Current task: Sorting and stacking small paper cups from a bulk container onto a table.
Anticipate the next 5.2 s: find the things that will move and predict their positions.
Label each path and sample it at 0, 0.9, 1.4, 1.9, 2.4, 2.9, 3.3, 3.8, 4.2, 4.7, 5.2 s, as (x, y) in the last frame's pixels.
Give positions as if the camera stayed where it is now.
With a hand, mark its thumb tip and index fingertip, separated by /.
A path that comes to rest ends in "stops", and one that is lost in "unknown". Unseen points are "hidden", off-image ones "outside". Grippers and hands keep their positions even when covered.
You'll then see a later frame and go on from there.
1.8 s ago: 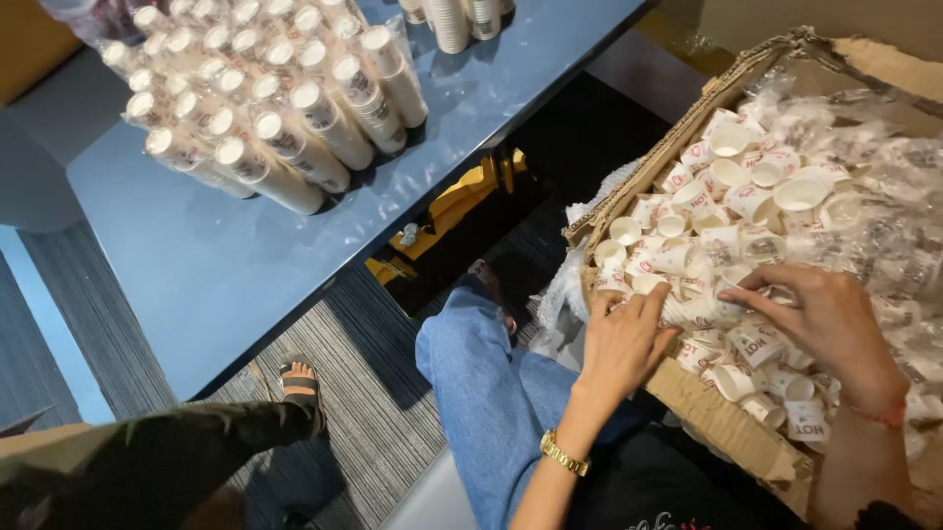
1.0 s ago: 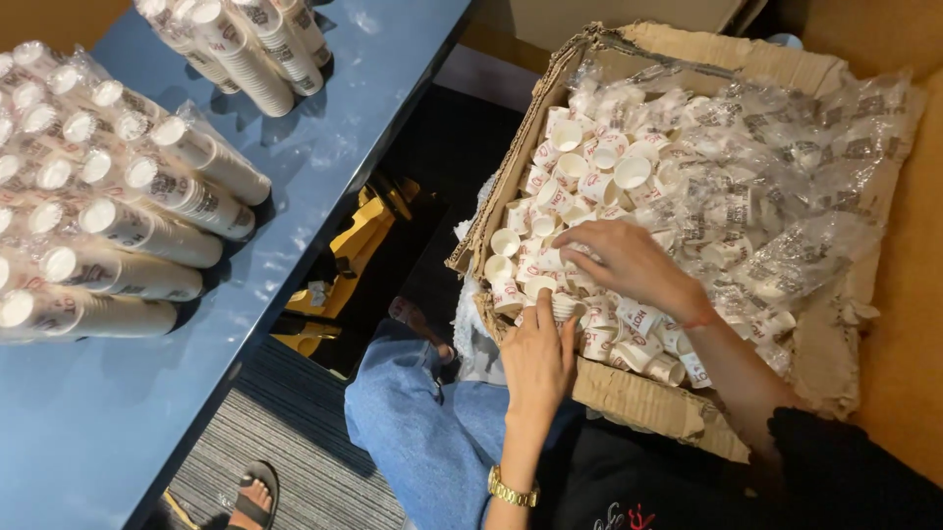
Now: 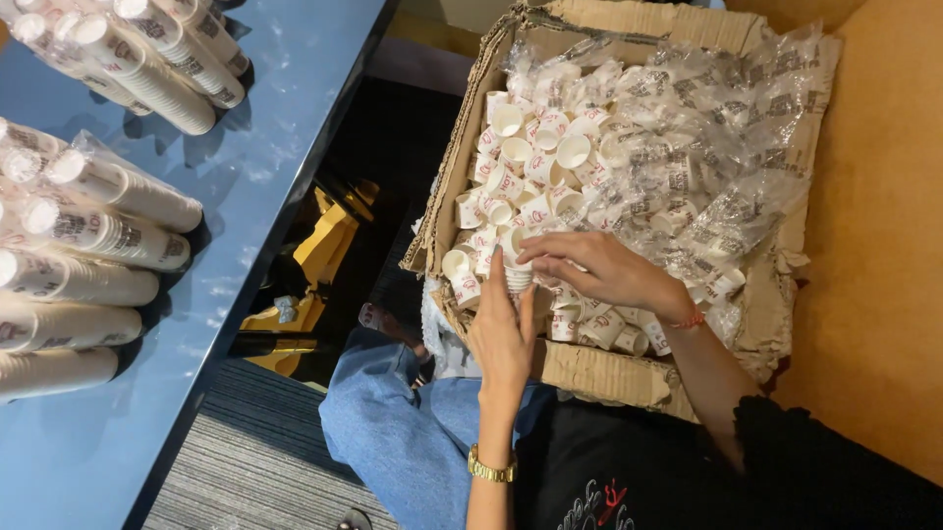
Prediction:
stack of nested paper cups: (517, 271) (521, 286) (508, 284) (520, 285) (519, 290) (513, 290) (517, 292) (516, 292) (514, 292) (519, 291) (527, 297)
crumpled clear plastic sleeves: (715, 162) (715, 162) (715, 162) (715, 162) (715, 162) (715, 162) (715, 162) (761, 128) (751, 131) (707, 153) (707, 153)
small white paper cup: hidden hidden hidden hidden (537, 213) (532, 239) (522, 278) hidden hidden hidden hidden
small white paper cup: hidden hidden hidden hidden hidden hidden hidden (567, 241) (567, 241) (563, 237) (532, 282)
left hand: (530, 286)/(496, 252) (531, 302)/(509, 266) (521, 296)/(493, 265) (524, 304)/(503, 261) (528, 306)/(504, 267) (530, 300)/(500, 267) (534, 303)/(500, 264) (533, 294)/(492, 266) (533, 294)/(488, 262) (535, 296)/(496, 269) (539, 306)/(514, 263)
right hand: (537, 277)/(524, 265) (570, 240)/(565, 227) (578, 234)/(573, 226) (566, 233)/(560, 220) (535, 224)/(528, 205) (542, 238)/(539, 240) (530, 302)/(523, 281) (640, 159)/(641, 143) (627, 159)/(632, 132) (564, 257)/(574, 215) (530, 306)/(513, 249)

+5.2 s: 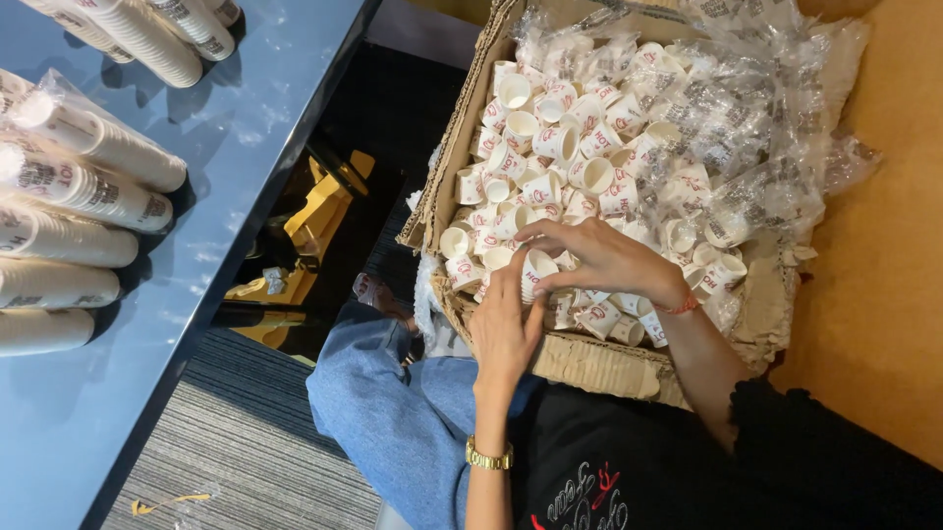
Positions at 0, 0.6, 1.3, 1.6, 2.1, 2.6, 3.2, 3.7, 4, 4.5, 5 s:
small white paper cup: hidden hidden (552, 206) (563, 207) (551, 210) (542, 211) (550, 209) (552, 250) (533, 277) hidden hidden
small white paper cup: hidden hidden hidden hidden hidden hidden hidden hidden hidden (567, 242) (553, 224)
left hand: (543, 292)/(520, 247) (545, 293)/(520, 264) (546, 294)/(520, 262) (546, 293)/(520, 263) (546, 294)/(518, 260) (545, 294)/(518, 261) (545, 298)/(518, 262) (545, 292)/(502, 255) (546, 297)/(511, 257) stops
right hand: (534, 292)/(518, 233) (483, 245)/(470, 228) (542, 230)/(570, 217) (557, 221)/(570, 216) (550, 229)/(563, 207) (538, 221)/(551, 206) (534, 224)/(542, 199) (542, 261)/(551, 235) (542, 287)/(541, 254) (558, 255)/(563, 232) (570, 215)/(572, 203)

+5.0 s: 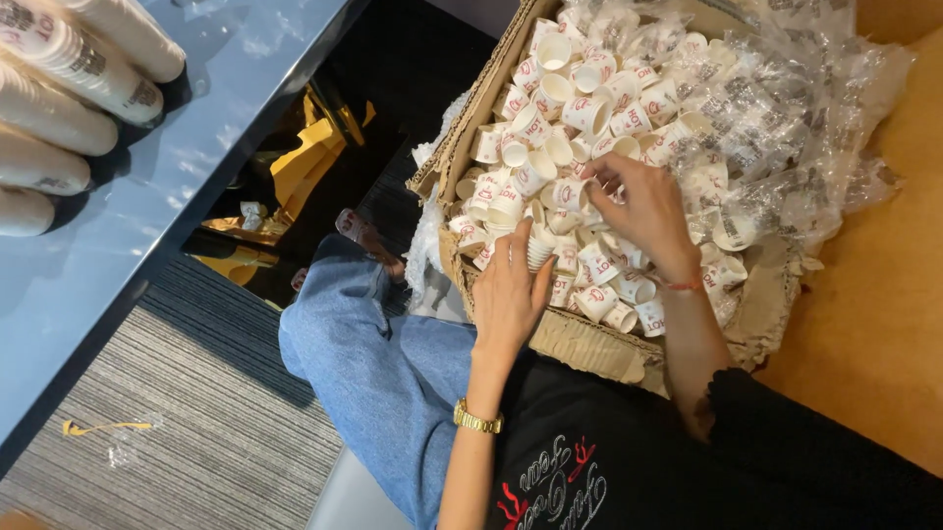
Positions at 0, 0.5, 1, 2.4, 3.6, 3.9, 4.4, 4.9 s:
stack of nested paper cups: (536, 252) (542, 255) (537, 253) (534, 255) (548, 259) (555, 260) (538, 245) (544, 239)
small white paper cup: (569, 194) (563, 229) (557, 239) hidden hidden hidden hidden hidden
small white paper cup: hidden hidden hidden (513, 198) (571, 232) (565, 241) hidden hidden
left hand: (553, 260)/(526, 219) (558, 273)/(544, 224) (549, 268)/(532, 224) (548, 274)/(541, 234) (559, 290)/(568, 238) (556, 285)/(583, 245) (557, 268)/(547, 220) (554, 268)/(550, 219)
right hand: (589, 187)/(592, 177) (553, 234)/(548, 214) (559, 268)/(548, 225) (524, 195)/(517, 183) (582, 234)/(575, 225) (570, 251)/(555, 233) (575, 184)/(581, 135) (591, 170)/(598, 134)

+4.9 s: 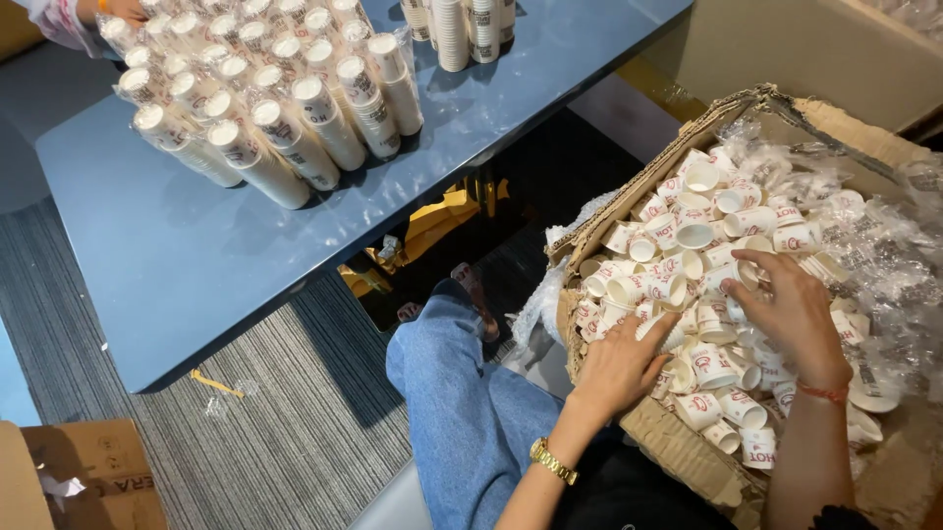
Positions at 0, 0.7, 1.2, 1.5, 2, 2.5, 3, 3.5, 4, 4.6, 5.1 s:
small white paper cup: (725, 277) (739, 273) (687, 312) (681, 323) hidden hidden hidden hidden hidden hidden hidden
small white paper cup: hidden hidden hidden hidden (717, 284) (703, 301) (688, 309) (685, 306) (680, 319) hidden hidden
right hand: (723, 285)/(737, 257) (724, 287)/(754, 261) (681, 326)/(680, 298) (676, 337)/(673, 313) (719, 290)/(725, 261) (706, 287)/(712, 264) (686, 294)/(681, 283) (683, 289)/(676, 281) (677, 304)/(654, 297) (695, 308)/(715, 276) (734, 310)/(775, 278)

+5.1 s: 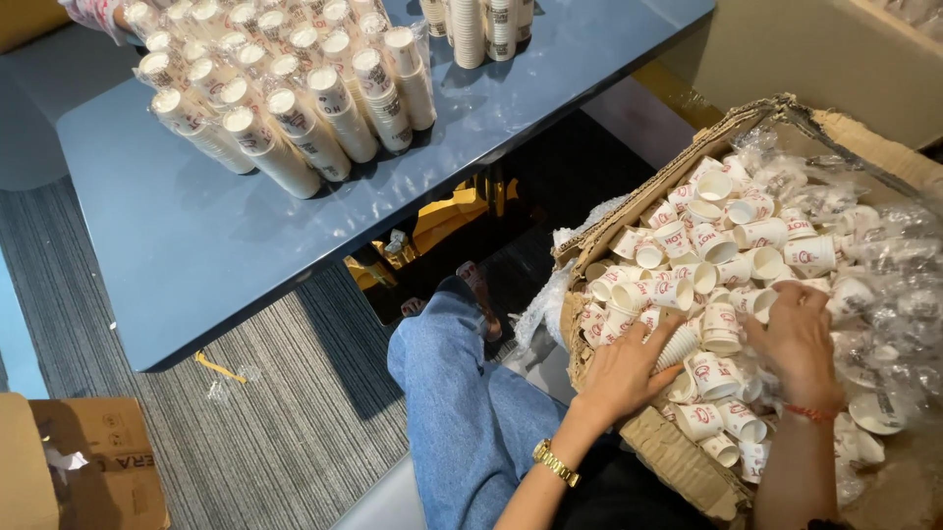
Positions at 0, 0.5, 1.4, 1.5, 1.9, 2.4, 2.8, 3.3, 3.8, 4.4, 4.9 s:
small white paper cup: (757, 305) (742, 297) (749, 297) (749, 298) (755, 294) (708, 320) (698, 331) hidden hidden hidden hidden
small white paper cup: hidden hidden hidden hidden hidden hidden hidden (719, 306) (721, 318) (693, 319) (694, 328)
right hand: (740, 321)/(783, 291) (752, 296)/(766, 285) (768, 293)/(778, 295) (767, 293)/(775, 294) (771, 294)/(787, 290) (709, 316)/(697, 305) (708, 342)/(676, 308) (707, 306)/(716, 287) (748, 295)/(744, 281) (691, 309)/(690, 311) (693, 321)/(683, 326)

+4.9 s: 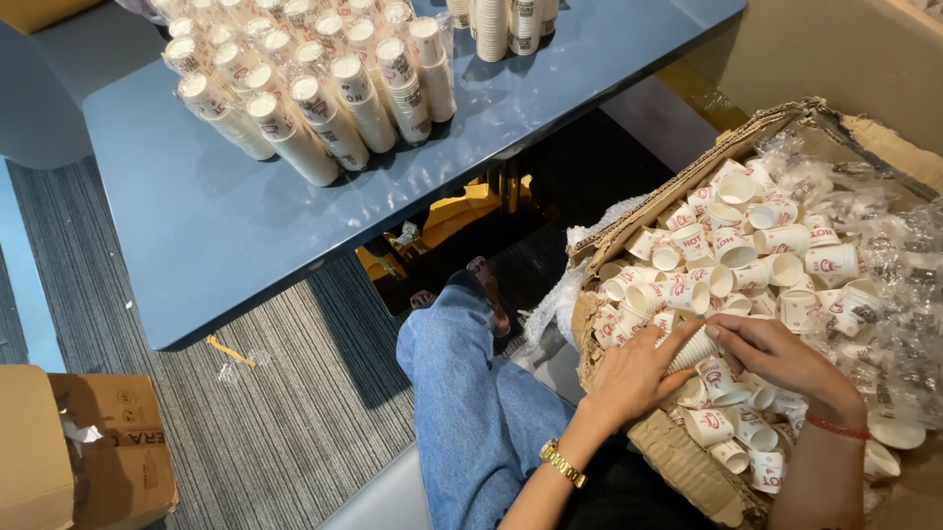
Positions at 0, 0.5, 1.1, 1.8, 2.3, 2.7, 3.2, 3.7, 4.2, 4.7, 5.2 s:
small white paper cup: hidden (733, 326) (737, 323) (739, 307) (732, 315) (739, 324) (732, 326) hidden hidden hidden hidden
small white paper cup: hidden hidden hidden hidden hidden hidden hidden (741, 339) (747, 319) (751, 314) (754, 323)
right hand: (708, 330)/(697, 335) (735, 310)/(737, 300) (720, 325)/(746, 306) (735, 305)/(755, 287) (715, 321)/(749, 301) (750, 290)/(757, 293) (717, 322)/(737, 320) (734, 359)/(756, 319) (731, 331)/(756, 305) (741, 320)/(763, 297) (744, 324)/(769, 301)

